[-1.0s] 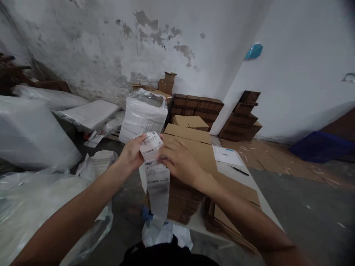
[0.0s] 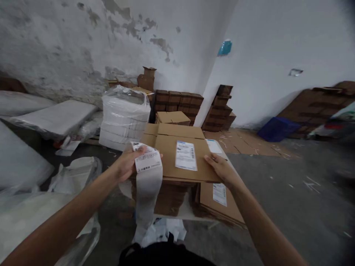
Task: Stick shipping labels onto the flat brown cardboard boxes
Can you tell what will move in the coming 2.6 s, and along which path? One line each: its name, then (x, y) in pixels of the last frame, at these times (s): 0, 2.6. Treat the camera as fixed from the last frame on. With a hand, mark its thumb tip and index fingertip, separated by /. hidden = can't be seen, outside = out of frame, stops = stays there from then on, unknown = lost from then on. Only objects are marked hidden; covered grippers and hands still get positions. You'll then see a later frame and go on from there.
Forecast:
long white strip of shipping labels: (148, 180) (145, 162)
flat brown cardboard box: (184, 153) (222, 195)
white shipping label: (186, 156) (222, 198)
white shipping label: (146, 158) (138, 140)
left hand: (151, 148)/(156, 152) (150, 143)/(153, 138)
right hand: (204, 157)/(205, 156) (233, 174)/(241, 176)

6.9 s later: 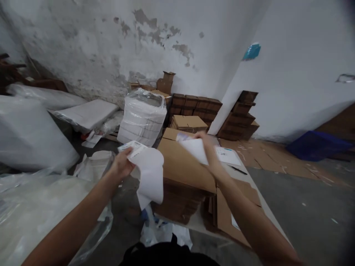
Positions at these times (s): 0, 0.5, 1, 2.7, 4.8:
long white strip of shipping labels: (149, 168) (161, 176) (160, 170) (172, 179) (155, 186)
flat brown cardboard box: (184, 161) (197, 160) (254, 208) (251, 209) (251, 209)
white shipping label: (193, 147) (194, 163) (249, 207) stops
white shipping label: (131, 149) (162, 158) (161, 152) (172, 159) (166, 164)
left hand: (137, 146)/(139, 148) (161, 153)/(164, 154) (165, 151)/(163, 144) (178, 163)/(180, 157) (140, 155)/(147, 153)
right hand: (192, 141)/(194, 142) (216, 167)/(214, 165) (278, 208)/(290, 214) unknown

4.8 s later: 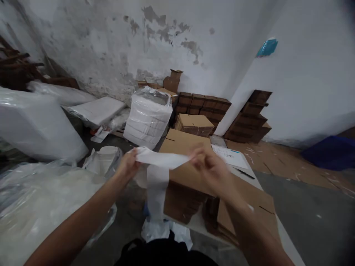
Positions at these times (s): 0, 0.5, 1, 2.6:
long white strip of shipping labels: (155, 181) (154, 172) (162, 166) (171, 171)
flat brown cardboard box: (186, 159) (190, 159) (252, 213) (249, 205)
white shipping label: (165, 159) (188, 162) (248, 215) (248, 210)
left hand: (142, 150)/(149, 148) (163, 155)/(162, 158) (169, 150)/(169, 145) (177, 155)/(179, 150)
right hand: (190, 156)/(188, 158) (212, 168)/(212, 167) (261, 195)/(265, 193) unknown

